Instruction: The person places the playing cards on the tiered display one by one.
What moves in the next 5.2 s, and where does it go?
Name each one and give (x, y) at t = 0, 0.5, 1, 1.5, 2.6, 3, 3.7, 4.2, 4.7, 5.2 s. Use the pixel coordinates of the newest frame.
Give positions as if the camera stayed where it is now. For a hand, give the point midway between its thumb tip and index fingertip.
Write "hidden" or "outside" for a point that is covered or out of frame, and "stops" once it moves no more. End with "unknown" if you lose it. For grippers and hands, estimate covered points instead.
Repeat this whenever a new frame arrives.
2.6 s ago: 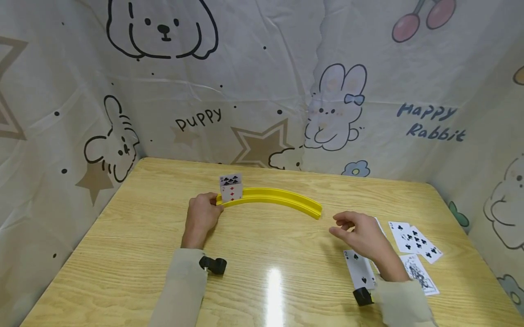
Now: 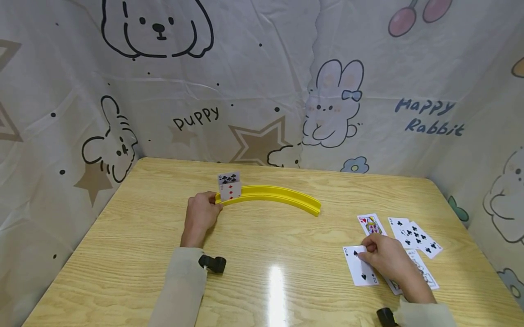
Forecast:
two of spades playing card: (359, 265) (360, 265) (355, 257) (351, 242) (331, 215) (327, 211) (315, 200) (304, 194) (294, 187) (283, 184)
right hand: (358, 248) (358, 246) (355, 238) (357, 229) (341, 210) (337, 205) (324, 194) (314, 188) (304, 182) (292, 178)

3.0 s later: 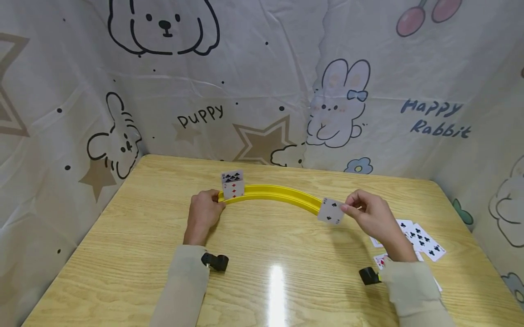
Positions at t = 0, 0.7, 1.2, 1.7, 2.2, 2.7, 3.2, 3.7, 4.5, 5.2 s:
two of spades playing card: (332, 212) (319, 201) (309, 194) (299, 187) (287, 184) (278, 180) (269, 177) (263, 176) stops
right hand: (341, 206) (328, 195) (318, 188) (308, 182) (296, 178) (287, 174) (278, 172) (272, 171) stops

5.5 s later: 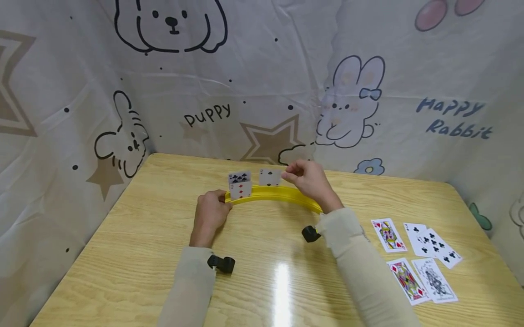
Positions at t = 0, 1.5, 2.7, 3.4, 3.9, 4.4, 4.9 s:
right hand: (283, 174) (329, 194) (366, 208) (379, 217) (383, 219) stops

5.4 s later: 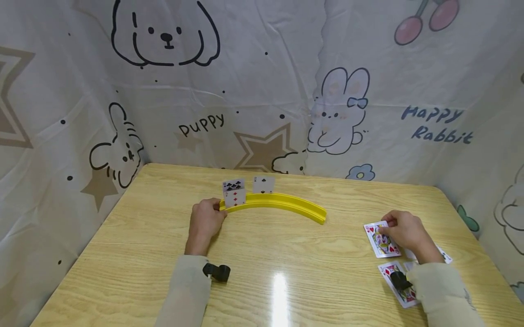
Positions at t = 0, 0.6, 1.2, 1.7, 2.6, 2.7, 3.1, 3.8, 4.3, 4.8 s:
queen of hearts playing card: (382, 240) (380, 235) (377, 228) (372, 224) (355, 214) (353, 212) (341, 210) (319, 207) (305, 203) (295, 200)
right hand: (377, 224) (379, 219) (378, 215) (376, 210) (362, 204) (360, 203) (348, 203) (327, 199) (312, 196) (301, 193)

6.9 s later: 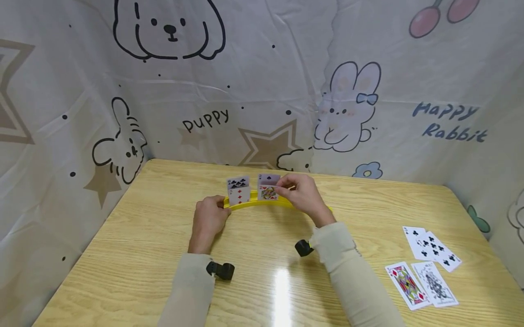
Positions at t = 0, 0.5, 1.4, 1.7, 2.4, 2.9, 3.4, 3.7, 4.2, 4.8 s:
right hand: (275, 188) (274, 189) (293, 189) (304, 194) (328, 206) (343, 215) (359, 225) (367, 232) (381, 245) (394, 257)

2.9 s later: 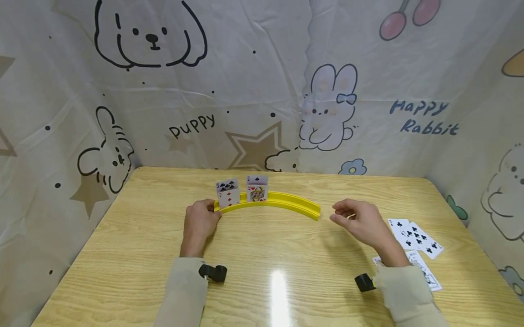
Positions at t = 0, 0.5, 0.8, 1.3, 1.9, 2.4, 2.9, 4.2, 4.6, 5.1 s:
jack of diamonds playing card: (379, 262) (379, 262) (379, 262) (379, 262) (379, 262) (396, 273) (396, 274) (390, 267) (381, 257) (368, 241)
right hand: (329, 211) (344, 220) (353, 226) (366, 238) (379, 249) (383, 253) (383, 254) (381, 246) (377, 238) (368, 226)

